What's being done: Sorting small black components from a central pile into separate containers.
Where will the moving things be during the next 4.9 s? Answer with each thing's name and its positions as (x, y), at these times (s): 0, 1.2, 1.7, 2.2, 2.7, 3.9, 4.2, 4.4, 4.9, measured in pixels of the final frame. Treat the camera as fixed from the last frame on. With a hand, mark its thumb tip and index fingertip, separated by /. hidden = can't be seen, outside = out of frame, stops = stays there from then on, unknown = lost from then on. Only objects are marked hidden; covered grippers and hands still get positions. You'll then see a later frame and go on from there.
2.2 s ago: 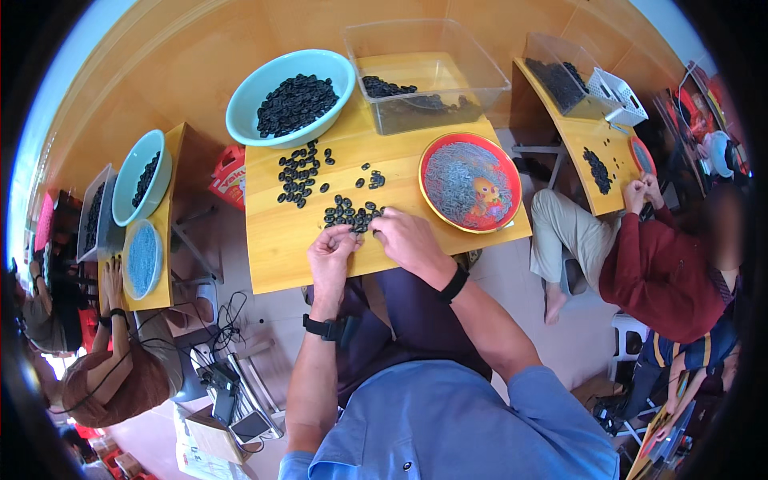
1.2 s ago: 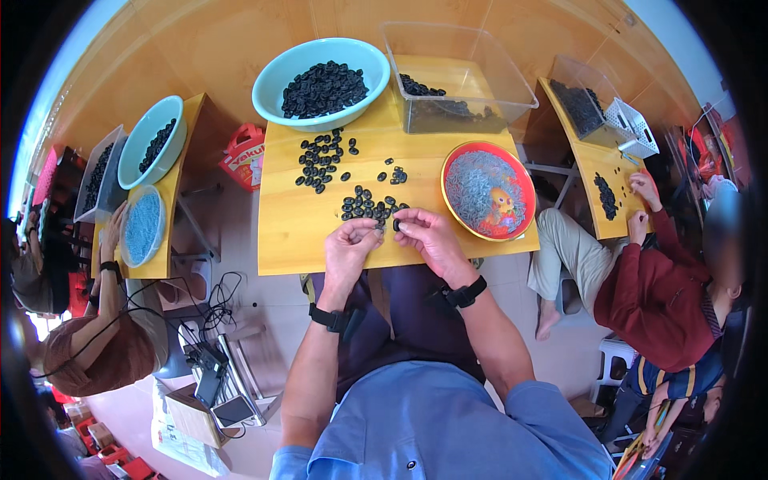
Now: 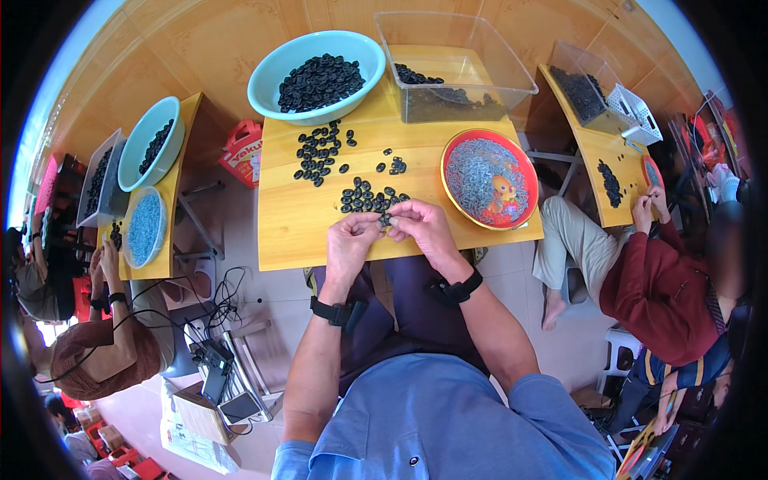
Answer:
black oval plastic shell: (386, 218) (391, 229) (390, 233) (402, 231) (398, 173) hidden hidden hidden hidden
left hand: (377, 223)/(378, 217) (394, 239)/(390, 220) (393, 239)/(387, 226) (397, 242)/(396, 224) (379, 223)/(381, 220) (370, 221)/(367, 208) (372, 225)/(371, 216) stops
right hand: (395, 220)/(390, 214) (396, 223)/(398, 219) (396, 227)/(399, 224) (405, 223)/(401, 220) (409, 167)/(404, 164) (379, 214)/(377, 210) (389, 211)/(390, 205) (466, 189)/(466, 188) (503, 199)/(498, 197)

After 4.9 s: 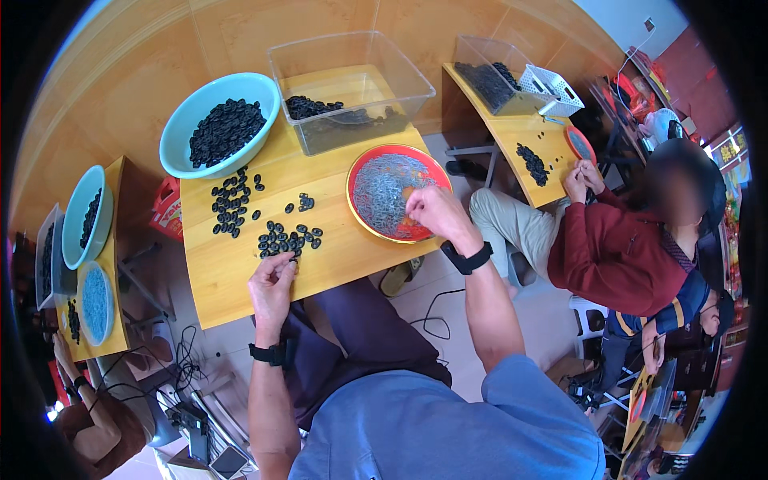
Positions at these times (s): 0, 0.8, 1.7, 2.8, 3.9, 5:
tiny metal spring: hidden (407, 218) (302, 254) (303, 256) (302, 255) hidden
right hand: (419, 208)/(414, 208) (418, 217)/(416, 218) (310, 254)/(307, 250) (308, 255)/(309, 250) (307, 255)/(308, 252) (326, 246)/(327, 240)

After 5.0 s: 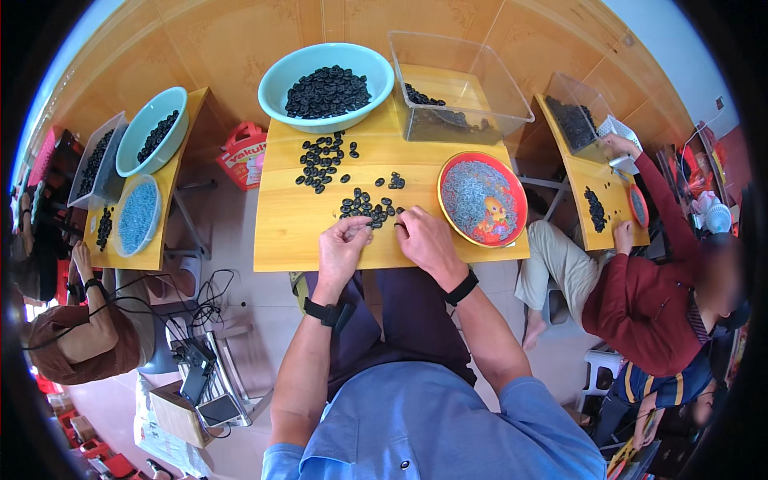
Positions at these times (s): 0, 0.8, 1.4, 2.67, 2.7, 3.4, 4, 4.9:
black oval plastic shell: (400, 224) (381, 232) (387, 225) (378, 225) (378, 225) (384, 236) (382, 238) hidden
left hand: (367, 229)/(369, 220) (370, 229)/(370, 219) (370, 229)/(369, 222) (373, 229)/(373, 224) (373, 229)/(373, 224) (385, 245)/(382, 230) (389, 244)/(383, 234) (355, 217)/(355, 208)
right hand: (403, 228)/(405, 223) (385, 238)/(384, 231) (392, 228)/(388, 221) (386, 229)/(383, 223) (386, 229)/(383, 223) (391, 229)/(389, 220) (386, 231)/(388, 225) (406, 135)/(399, 130)

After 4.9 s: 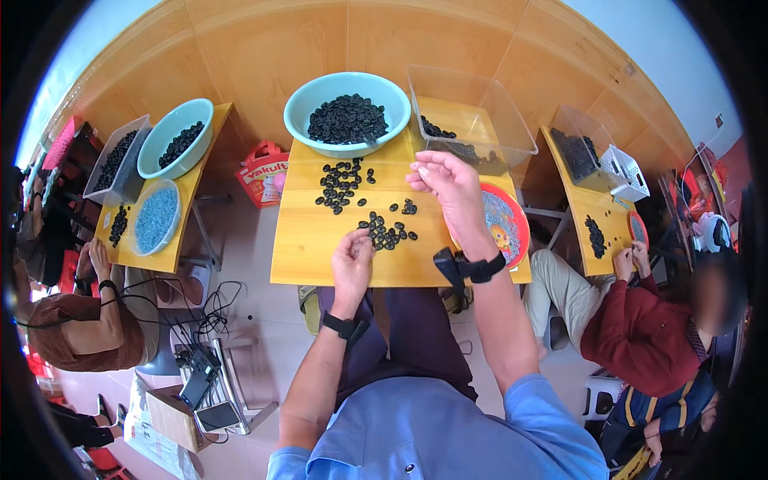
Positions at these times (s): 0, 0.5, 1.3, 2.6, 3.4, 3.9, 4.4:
small black plastic plunger: hidden hidden hidden hidden (413, 233) (388, 257) (374, 254)
left hand: (370, 242)/(370, 233) (365, 260)/(362, 242) (367, 260)/(365, 242) (420, 292)/(415, 258) (397, 280)/(391, 249) (383, 260)/(381, 256) (372, 255)/(371, 253)
right hand: (422, 168)/(416, 163) (413, 230)/(409, 226) (405, 219)/(404, 213) (402, 215)/(403, 211) (417, 232)/(414, 233) (393, 258)/(388, 258) (436, 254)/(434, 251)

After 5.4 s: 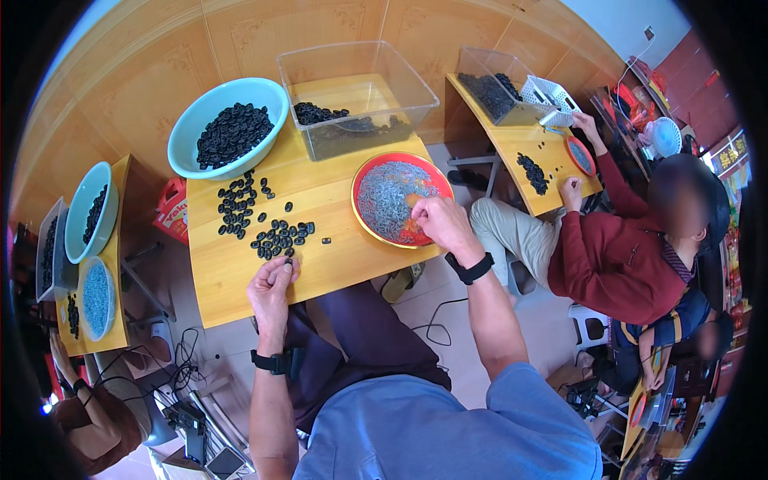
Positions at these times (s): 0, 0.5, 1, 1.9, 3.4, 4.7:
tiny metal spring: hidden hidden hidden (405, 218) (311, 262) (309, 264)
right hand: (422, 219)/(417, 220) (420, 219)/(417, 221) (421, 222)/(416, 222) (417, 217)/(411, 216) (316, 264)/(318, 263) (313, 264)/(312, 262)

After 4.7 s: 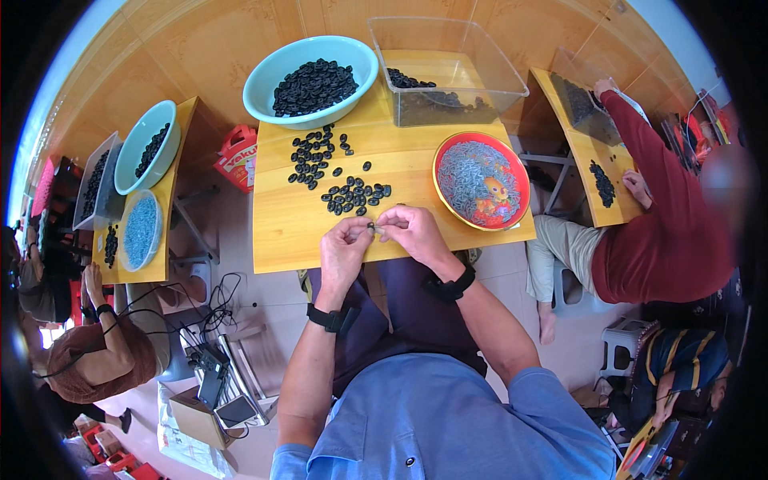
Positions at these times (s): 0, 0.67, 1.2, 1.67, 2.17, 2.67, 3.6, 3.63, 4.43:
black oval plastic shell: hidden hidden hidden hidden hidden (373, 201) (381, 217) stops
small black plastic plunger: hidden (369, 225) (371, 226) (371, 223) (369, 222) (354, 216) (357, 217) stops
right hand: (381, 228)/(380, 225) (378, 225)/(379, 225) (380, 225)/(380, 226) (381, 224)/(380, 224) (414, 200)/(415, 198) (383, 202)/(382, 199) (387, 221)/(384, 211) (388, 221)/(385, 210) (384, 226)/(385, 221)

